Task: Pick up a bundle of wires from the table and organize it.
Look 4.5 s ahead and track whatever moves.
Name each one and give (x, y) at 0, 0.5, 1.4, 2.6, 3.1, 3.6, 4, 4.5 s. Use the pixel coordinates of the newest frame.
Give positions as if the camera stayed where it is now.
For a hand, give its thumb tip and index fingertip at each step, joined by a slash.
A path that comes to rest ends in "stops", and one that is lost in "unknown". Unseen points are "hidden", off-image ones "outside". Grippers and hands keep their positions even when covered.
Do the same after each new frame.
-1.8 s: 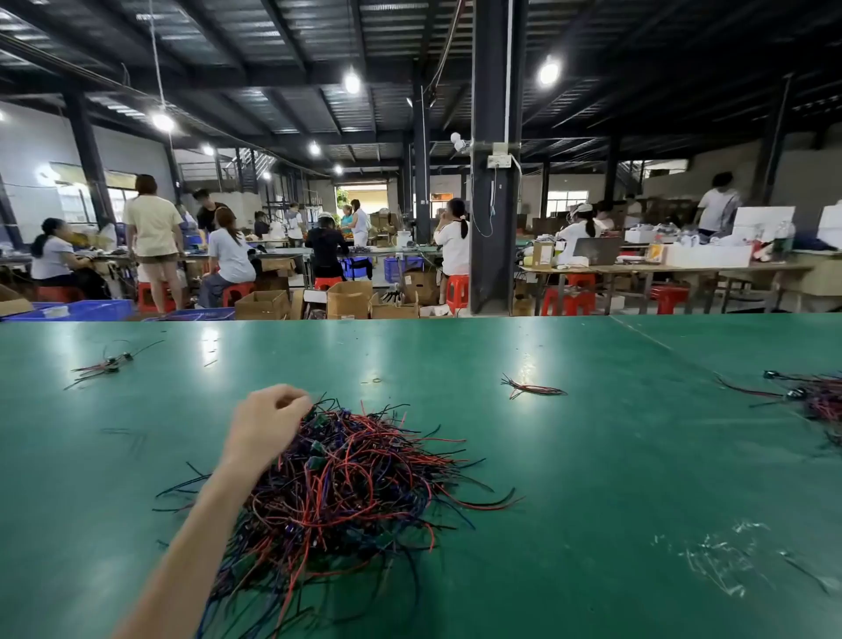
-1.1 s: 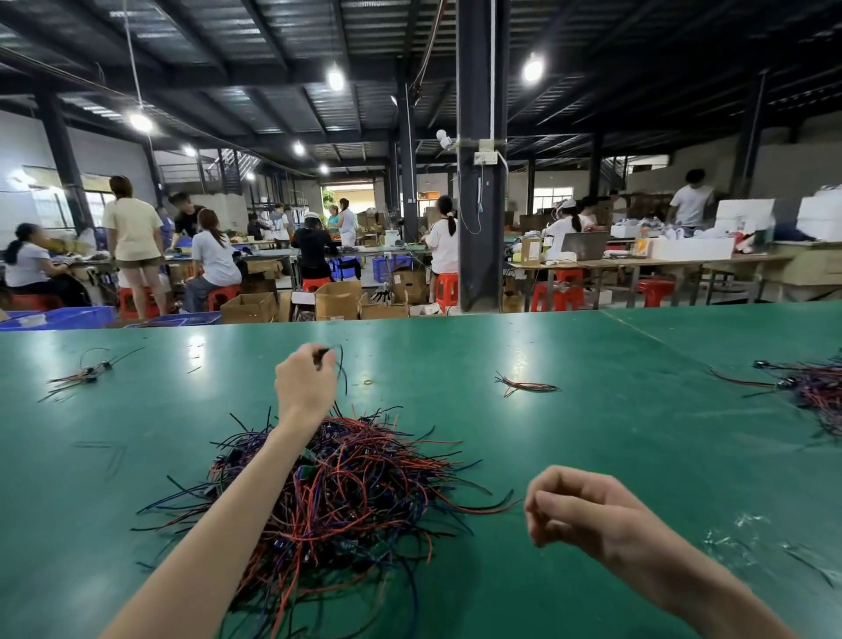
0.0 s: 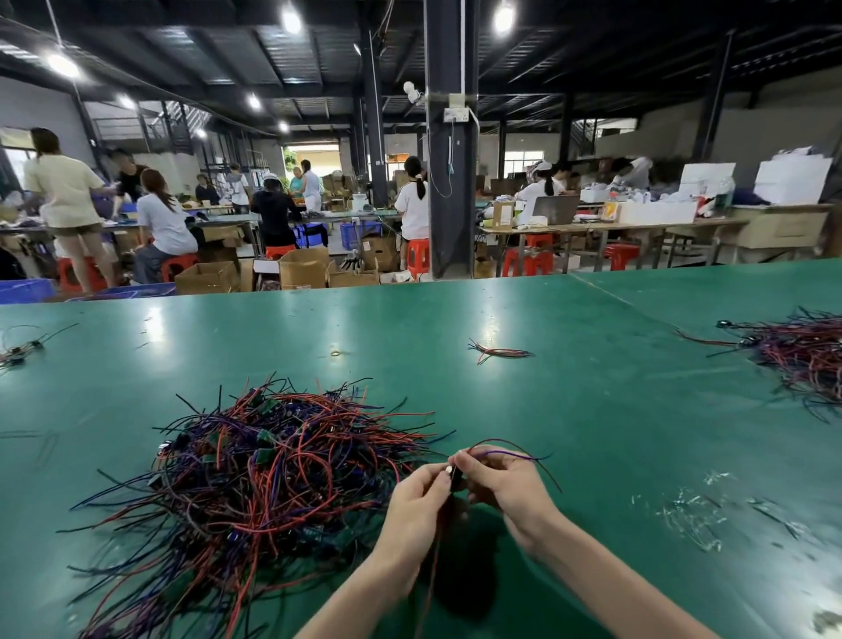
wire bundle with black connector: (455, 474) (472, 474) (458, 492) (455, 514) (448, 525) (438, 533) stops
left hand: (448, 474)/(465, 469) (448, 490)/(439, 456) (451, 480)/(466, 485) (461, 505)/(468, 504) (464, 507)/(476, 515) (461, 512)/(471, 518) (460, 510)/(465, 519) (456, 510)/(461, 517)
right hand: (452, 459)/(454, 465) (472, 458)/(476, 472) (447, 477)/(454, 486) (467, 473)/(470, 455) (469, 463)/(467, 458) (491, 452)/(480, 453) (491, 438)/(493, 448) (497, 440)/(500, 448)

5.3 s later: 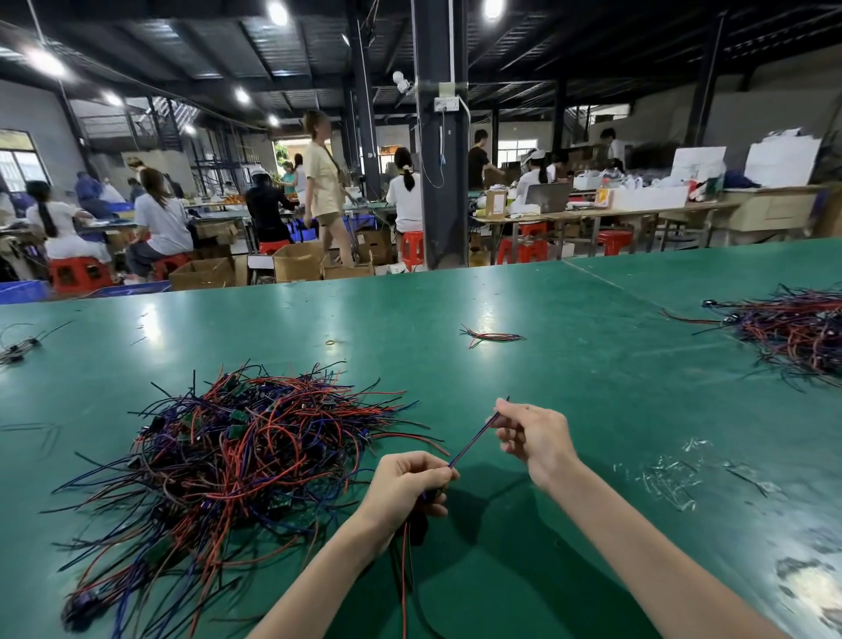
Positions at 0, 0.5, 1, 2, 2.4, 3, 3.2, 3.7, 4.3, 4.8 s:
wire bundle with black connector: (429, 494) (429, 493) (434, 497) (418, 483) (422, 484) (482, 516) (471, 507) (461, 507) (412, 453) (423, 451)
left hand: (450, 477)/(456, 482) (452, 478)/(460, 482) (456, 480)/(467, 479) (432, 471)/(438, 481) (442, 465)/(451, 467) (505, 492)/(515, 503) (491, 484)/(500, 493) (476, 484)/(487, 492) (416, 429)/(425, 426) (418, 431)/(423, 427)
right hand: (495, 406)/(497, 418) (495, 408)/(505, 414) (499, 413)/(504, 421) (433, 438)/(452, 447) (482, 378)/(491, 386) (506, 393)/(517, 401) (512, 397)/(519, 398) (504, 402)/(513, 409) (405, 480)/(407, 490) (416, 480)/(408, 483)

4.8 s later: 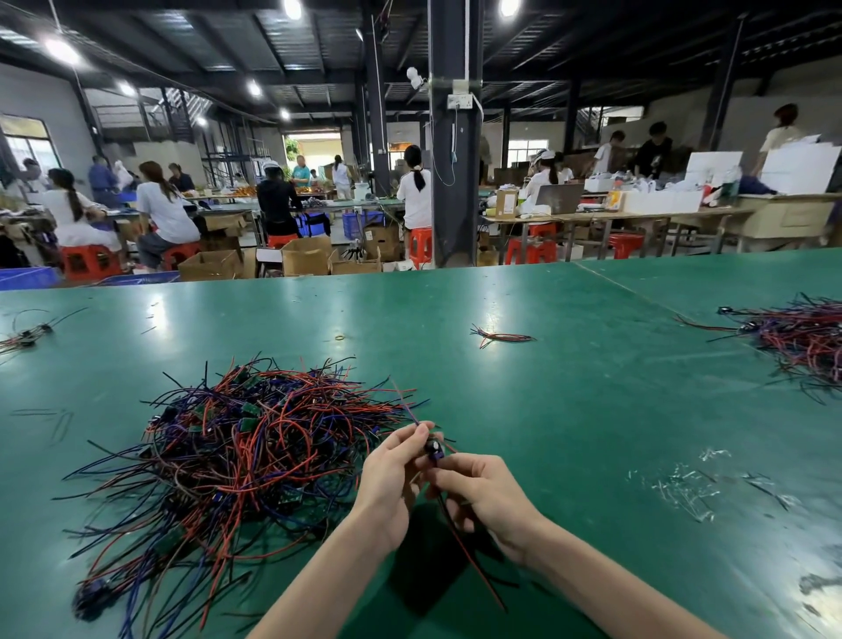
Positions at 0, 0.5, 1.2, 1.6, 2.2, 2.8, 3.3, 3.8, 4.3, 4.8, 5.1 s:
wire bundle with black connector: (435, 449) (441, 440) (442, 435) (396, 400) (392, 409) (383, 409) (381, 390) (371, 387) (425, 403) (485, 455) (539, 425)
left hand: (431, 429)/(436, 425) (450, 451)/(446, 445) (443, 450)/(445, 428) (401, 413)/(396, 396) (394, 420)/(389, 407) (388, 417)/(380, 406) (385, 402)/(379, 390) (378, 398)/(368, 386) (428, 421)/(421, 405) (485, 475)/(493, 471) (504, 507)/(500, 484)
right hand: (428, 478)/(420, 481) (447, 467)/(443, 492) (442, 465)/(436, 483) (433, 483)/(422, 494) (423, 493)/(395, 488) (406, 509)/(385, 503) (422, 516)/(412, 514) (424, 512)/(403, 521) (465, 414)/(437, 458) (465, 440)/(462, 449) (527, 413)/(525, 419)

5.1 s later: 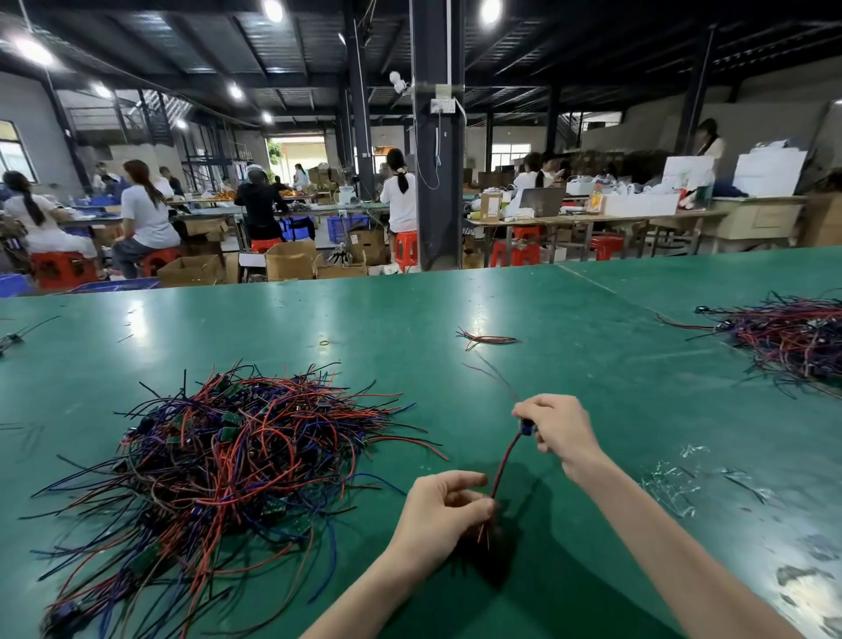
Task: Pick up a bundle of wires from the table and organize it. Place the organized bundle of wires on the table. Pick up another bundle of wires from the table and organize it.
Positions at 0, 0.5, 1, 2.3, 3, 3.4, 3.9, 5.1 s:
wire bundle with black connector: (526, 426) (556, 437) (558, 437) (579, 424) stops
left hand: (493, 509)/(489, 486) (502, 516)/(511, 511) (495, 515)/(508, 511) (258, 401)/(265, 402) (310, 288)/(309, 286) (353, 361)/(349, 359) (324, 466)/(317, 457) (248, 282)/(255, 287)
right hand: (515, 413)/(513, 420) (548, 401)/(556, 401) (569, 446)/(569, 443) (488, 457)/(473, 418) (470, 439)/(470, 412) (475, 436)/(471, 416) stops

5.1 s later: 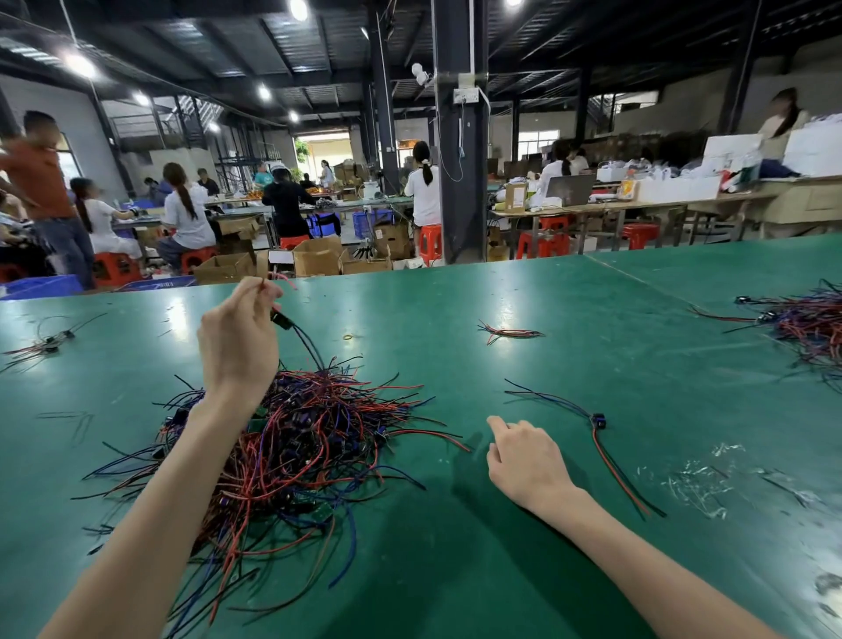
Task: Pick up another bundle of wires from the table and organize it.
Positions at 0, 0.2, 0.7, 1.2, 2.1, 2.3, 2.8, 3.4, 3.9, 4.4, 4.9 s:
wire bundle with black connector: (280, 319) (279, 303) (432, 431) (437, 455) (466, 440) (469, 442) (466, 461) (465, 485) (460, 495) (466, 505) (439, 492)
left hand: (264, 281)/(272, 285) (280, 275)/(291, 285) (425, 391)/(438, 395) (433, 430)/(443, 432) (455, 455)/(464, 443) (455, 458)/(464, 446) (466, 457)/(471, 458) (468, 457)/(475, 461) (478, 475)/(479, 481) (488, 485)/(483, 489) (457, 474)/(458, 483)
right hand: (494, 433)/(489, 415) (495, 434)/(489, 415) (437, 453)/(440, 431) (434, 469)/(432, 444) (464, 427)/(472, 426) (471, 423)/(473, 426) (462, 430)/(464, 433) (467, 424)/(477, 431) (493, 400)/(504, 406) (488, 413)/(496, 411) (489, 405)/(500, 415)

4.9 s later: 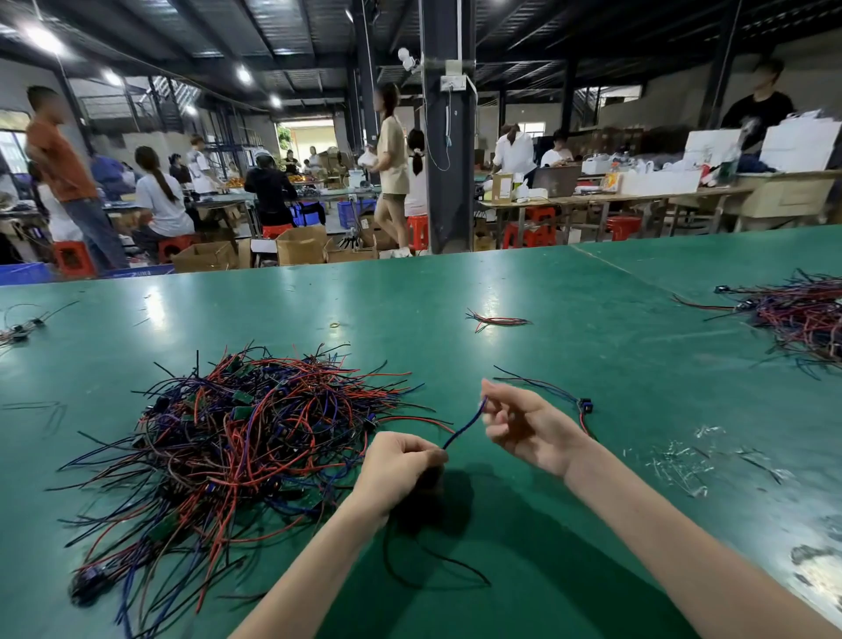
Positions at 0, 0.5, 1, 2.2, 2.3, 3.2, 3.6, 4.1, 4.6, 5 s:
wire bundle with black connector: (429, 477) (435, 481) (460, 483) (448, 490) (447, 488) (434, 447) (423, 432) (426, 424) (419, 409) (410, 401)
left hand: (446, 459)/(447, 467) (453, 464)/(458, 469) (487, 466)/(481, 471) (475, 466)/(468, 473) (473, 463)/(466, 470) (440, 418)/(441, 421) (419, 403)/(418, 405) (426, 405)/(433, 419) (424, 414)/(434, 424) (416, 410)/(422, 410)
right hand: (479, 390)/(489, 400) (464, 462)/(472, 462) (501, 385)/(511, 399) (508, 379)/(515, 392) (507, 379)/(517, 389) (452, 418)/(448, 423) (423, 455)/(416, 456) (414, 458)/(411, 467) (423, 450)/(426, 474) (423, 460)/(426, 486)

